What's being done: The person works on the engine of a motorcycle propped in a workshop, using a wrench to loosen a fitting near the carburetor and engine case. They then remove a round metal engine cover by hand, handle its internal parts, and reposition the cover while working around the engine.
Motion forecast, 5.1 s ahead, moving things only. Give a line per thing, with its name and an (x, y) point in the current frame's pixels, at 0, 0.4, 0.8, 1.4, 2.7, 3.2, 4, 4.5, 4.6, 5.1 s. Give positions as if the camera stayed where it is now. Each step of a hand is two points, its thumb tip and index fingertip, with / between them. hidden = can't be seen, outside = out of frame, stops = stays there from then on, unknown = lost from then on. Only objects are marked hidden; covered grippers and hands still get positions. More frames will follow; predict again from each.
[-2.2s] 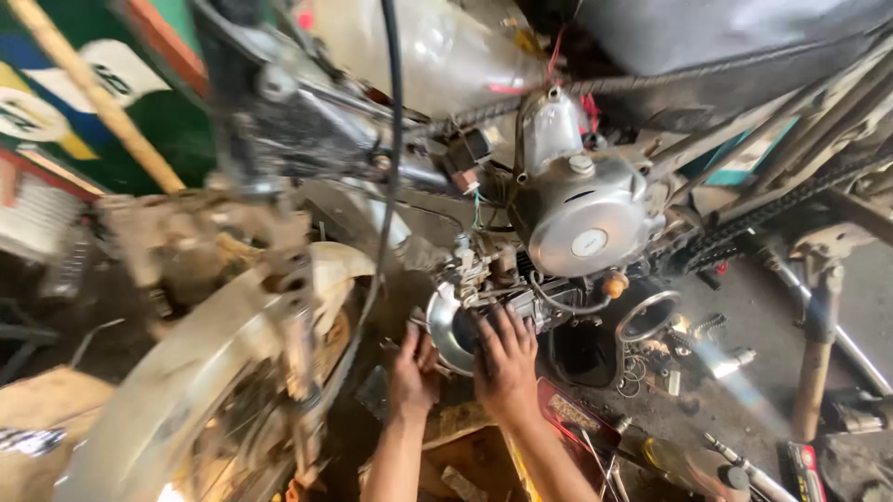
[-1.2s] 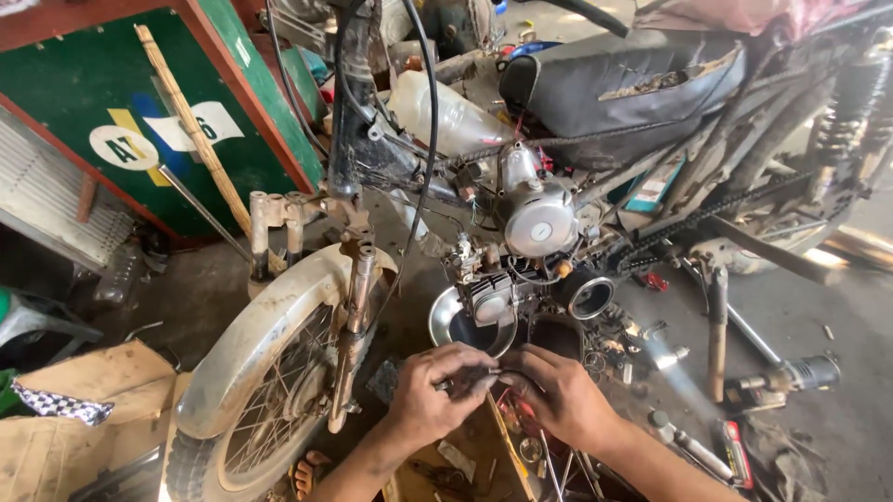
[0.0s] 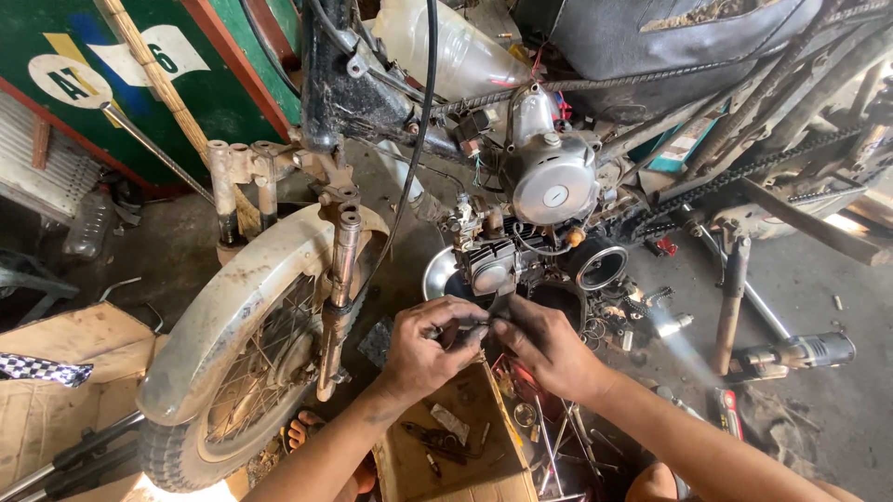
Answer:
left hand: (482, 336)/(482, 319) (483, 335)/(483, 317) (482, 337)/(483, 322) (486, 339)/(487, 322) (492, 343)/(488, 329) (493, 345)/(489, 330) (487, 330)/(477, 327) (488, 322)/(485, 335) stops
right hand: (498, 324)/(504, 328) (498, 318)/(499, 324) (500, 324)/(510, 327) (502, 318)/(508, 333) (503, 333)/(507, 331) (508, 340)/(508, 329) (500, 342)/(500, 323) (501, 345)/(505, 325) stops

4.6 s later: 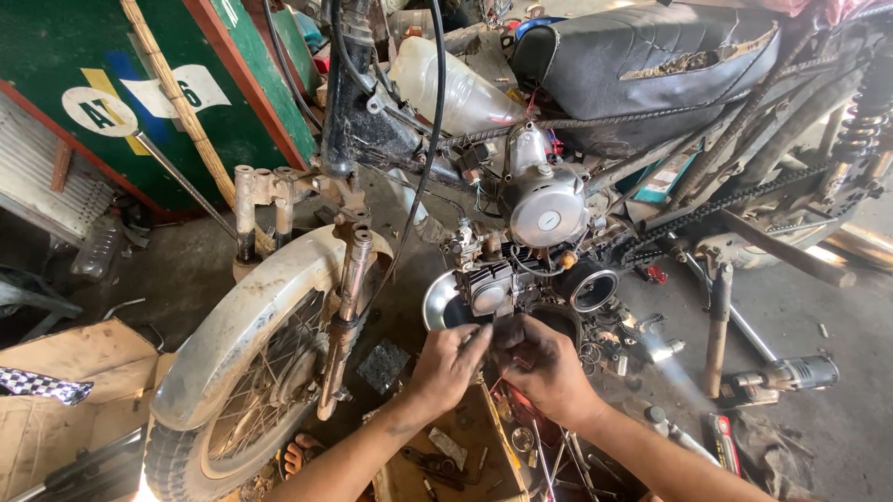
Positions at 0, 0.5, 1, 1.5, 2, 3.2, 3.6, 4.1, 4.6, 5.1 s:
small metal wrench: hidden hidden hidden hidden hidden (427, 418) (423, 418) (450, 402) (475, 385) (501, 369)
spark plug: hidden hidden hidden (468, 335) (464, 336) (454, 346) (447, 342) (452, 352) (438, 313) (428, 287)
dark piece of sandpaper: (505, 332) (509, 332) (505, 335) (503, 338) (502, 340) (485, 357) (480, 361) (483, 361) hidden hidden
left hand: (489, 334)/(485, 352) (490, 336)/(486, 355) (486, 338)/(479, 358) (491, 342)/(488, 331) (490, 344)/(490, 333) (476, 353)/(482, 348) (467, 352)/(472, 347) (471, 359)/(470, 351) (497, 349)/(502, 352) (441, 285)/(440, 276)
right hand: (499, 367)/(502, 346) (503, 368)/(503, 344) (502, 375)/(504, 355) (503, 376)/(504, 358) (499, 375)/(504, 360) (482, 392)/(487, 371) (482, 394)/(484, 371) (486, 374)/(478, 365) (509, 359)/(481, 388) (503, 386)/(520, 368)

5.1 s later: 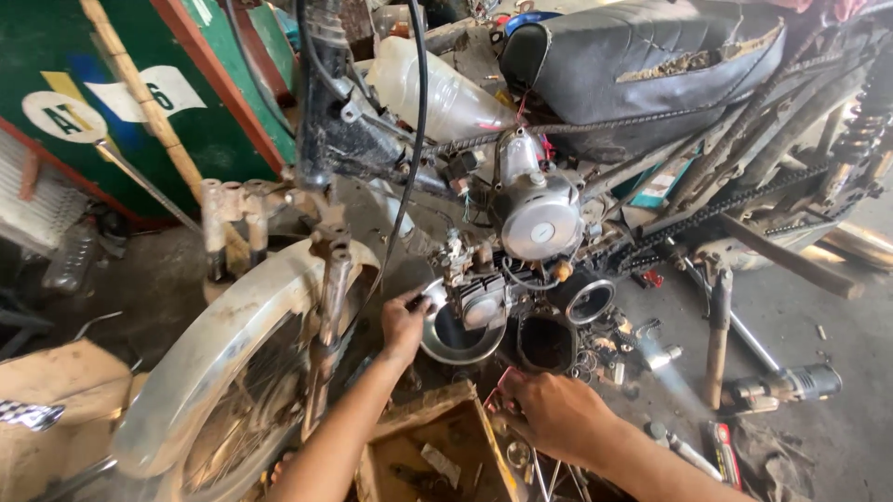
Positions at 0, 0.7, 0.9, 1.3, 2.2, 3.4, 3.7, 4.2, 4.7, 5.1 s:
left hand: (430, 301)/(429, 291) (444, 264)/(442, 261) (447, 272)/(444, 268) (443, 309)/(439, 303) (456, 273)/(453, 264) (454, 276)/(456, 272) (446, 298)/(450, 293) (429, 299)/(436, 294) (432, 263)/(440, 259) (431, 262)/(441, 258)
right hand: (495, 418)/(513, 397) (502, 384)/(500, 357) (501, 380)/(502, 358) (496, 375)/(504, 351) (496, 379)/(513, 362) (517, 334)/(518, 327) (509, 331)/(513, 324) (510, 342)/(513, 325) (495, 334)/(504, 323) (496, 338)/(504, 316)

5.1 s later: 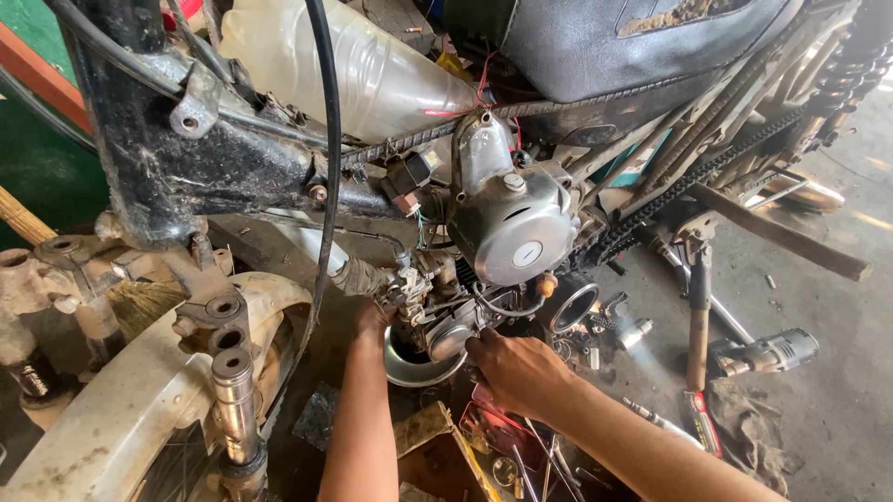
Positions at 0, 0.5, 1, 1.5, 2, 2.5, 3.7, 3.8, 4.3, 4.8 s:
small metal wrench: hidden hidden hidden hidden hidden hidden hidden hidden (434, 351) (405, 333)
left hand: (378, 270)/(390, 262) (390, 281)/(392, 267) (393, 276)/(392, 262) (401, 278)/(398, 269) (406, 286)/(399, 264) (408, 293)/(396, 264) (406, 284)/(392, 269) (406, 283)/(390, 270) (373, 307)/(386, 307) (404, 334)/(410, 328)
right hand: (474, 381)/(480, 347) (473, 374)/(476, 350) (511, 365)/(504, 344) (491, 359)/(503, 346) (485, 374)/(488, 342) (491, 377)/(492, 348) (489, 377)/(495, 354) (472, 379)/(498, 362) (441, 350)/(438, 340) (438, 351)/(443, 342)

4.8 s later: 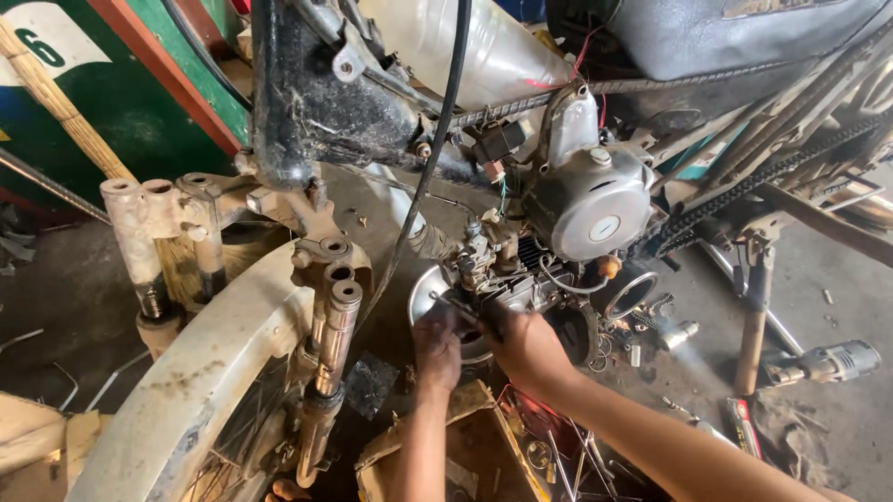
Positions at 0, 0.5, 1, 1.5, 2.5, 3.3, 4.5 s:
small metal wrench: (452, 305) (470, 315) (425, 279) hidden hidden hidden hidden
left hand: (449, 307)/(454, 303) (454, 319)/(455, 308) (411, 272)/(415, 277) (425, 226)/(433, 226) (422, 229)/(446, 216) (422, 227)/(470, 208) (429, 269)/(429, 231)
right hand: (482, 325)/(487, 318) (494, 315)/(498, 312) (513, 330)/(511, 290) (513, 326)/(508, 283) (507, 333)/(505, 289) (507, 336)/(502, 289) (506, 348)/(503, 289)

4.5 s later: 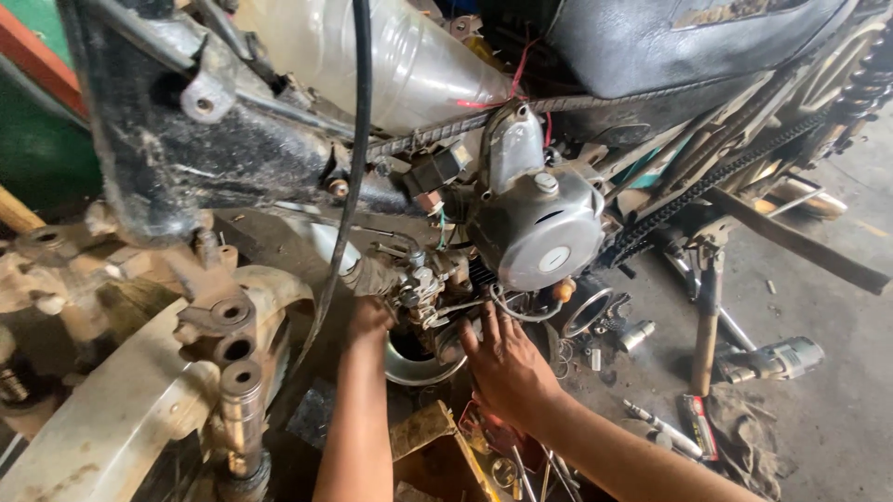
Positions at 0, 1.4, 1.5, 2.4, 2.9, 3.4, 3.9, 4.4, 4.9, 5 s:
left hand: (385, 296)/(384, 251) (379, 277)/(410, 239) (373, 266)/(413, 234) (393, 315)/(385, 255) (395, 316)/(390, 260) (386, 307)/(391, 254) (393, 290)/(389, 260) (378, 302)/(381, 253) (389, 298)/(387, 275) (393, 298)/(391, 276)

